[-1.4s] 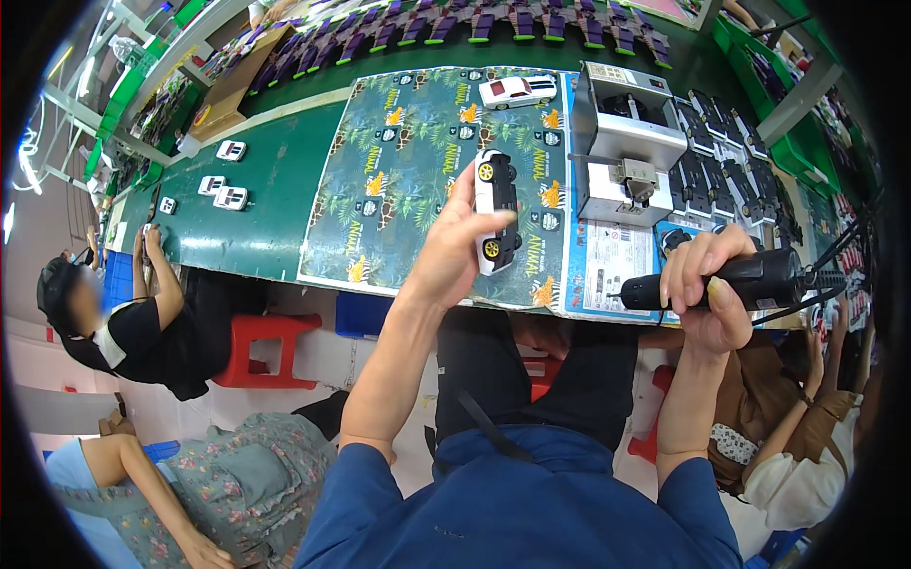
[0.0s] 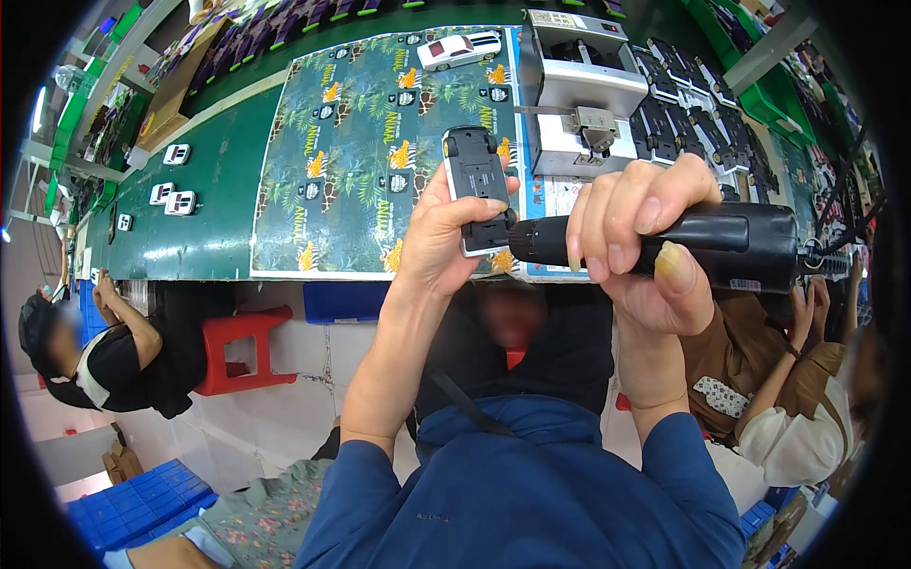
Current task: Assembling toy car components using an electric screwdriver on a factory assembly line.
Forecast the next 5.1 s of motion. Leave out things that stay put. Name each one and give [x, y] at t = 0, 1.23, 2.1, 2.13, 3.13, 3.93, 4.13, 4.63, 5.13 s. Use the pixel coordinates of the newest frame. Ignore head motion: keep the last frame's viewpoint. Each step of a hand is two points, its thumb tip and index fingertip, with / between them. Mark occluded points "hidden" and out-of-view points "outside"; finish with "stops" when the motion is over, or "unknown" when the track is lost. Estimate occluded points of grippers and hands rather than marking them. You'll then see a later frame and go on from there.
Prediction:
black electric screwdriver: hidden [657, 259] [638, 231] [638, 233] [787, 376] [801, 273] [729, 143] [686, 87] [677, 77]
white toy car with black chassis: hidden [461, 201] [186, 210] [184, 211] [162, 191] stops
white toy car with black chassis: hidden hidden hidden hidden [662, 221] [542, 237] [517, 246] [521, 240] [523, 240]

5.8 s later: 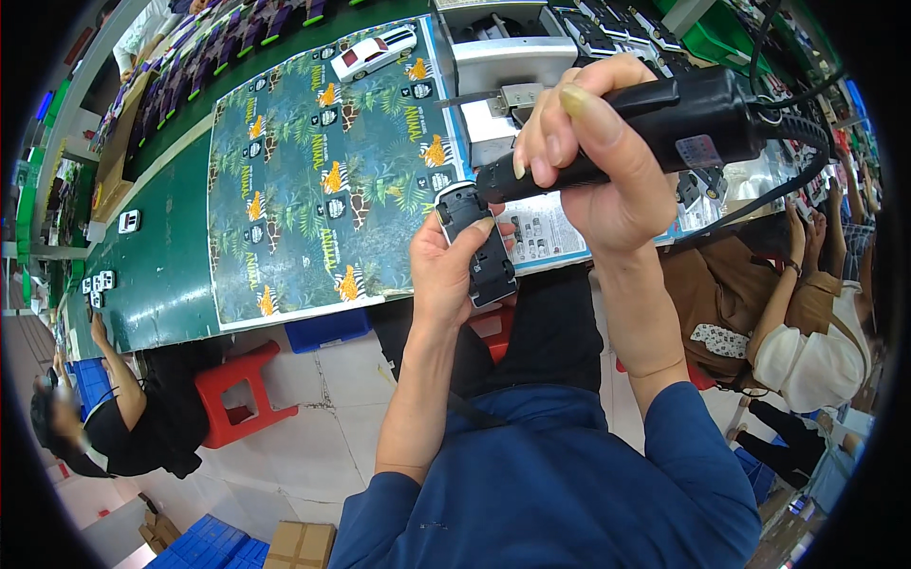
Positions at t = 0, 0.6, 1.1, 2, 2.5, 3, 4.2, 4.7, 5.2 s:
black electric screwdriver: [633, 131] [583, 135] [597, 141] [618, 108] [609, 200] [591, 188] [655, 223] [705, 274] [813, 336]
white toy car with black chassis: [475, 245] [477, 250] [478, 252] [449, 230] [445, 230] [444, 226] [213, 221] [109, 276] [109, 276]
left hand: [486, 221]/[486, 202] [495, 230]/[491, 211] [495, 229]/[493, 211] [465, 235]/[451, 193] [466, 229]/[447, 186] [449, 200]/[459, 188] [254, 239]/[220, 193] [441, 261]/[423, 237] [632, 181]/[597, 137]
right hand: [588, 110]/[570, 107] [464, 176]/[501, 156] [477, 179]/[507, 159] [585, 68]/[571, 73] [555, 210]/[558, 196] [502, 245]/[518, 214] [712, 209]/[691, 185] [742, 284]/[723, 244] [801, 402]/[810, 342]

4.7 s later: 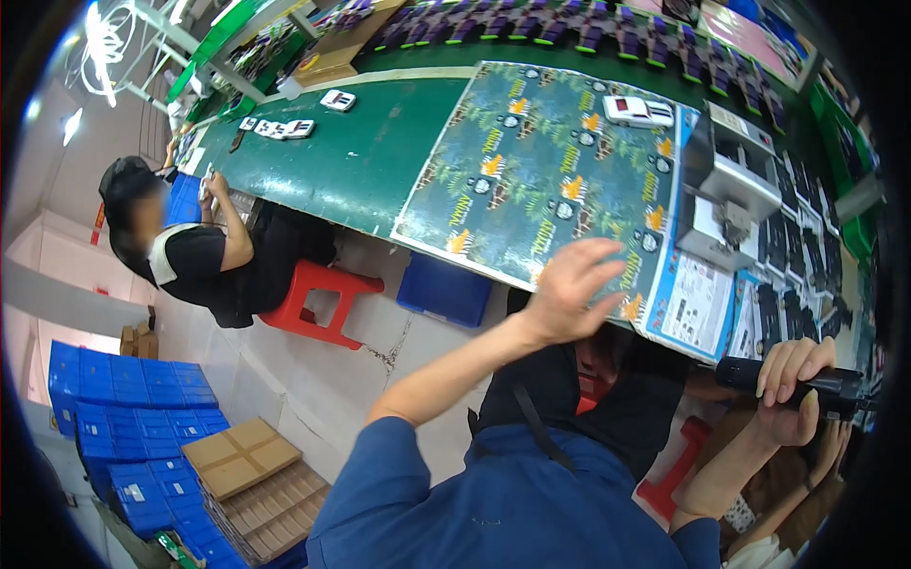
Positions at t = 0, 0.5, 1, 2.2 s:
black electric screwdriver: [790, 383] [830, 471] [838, 447] [813, 266]
white toy car with black chassis: hidden [760, 317] [758, 321] [664, 301]
left hand: [618, 295]/[620, 268] [761, 314]/[754, 267] [761, 331]/[751, 301] [674, 284]/[673, 268]
right hand: [810, 395]/[807, 368] [802, 519]/[827, 472] [824, 484]/[836, 444] [813, 232]/[804, 226]

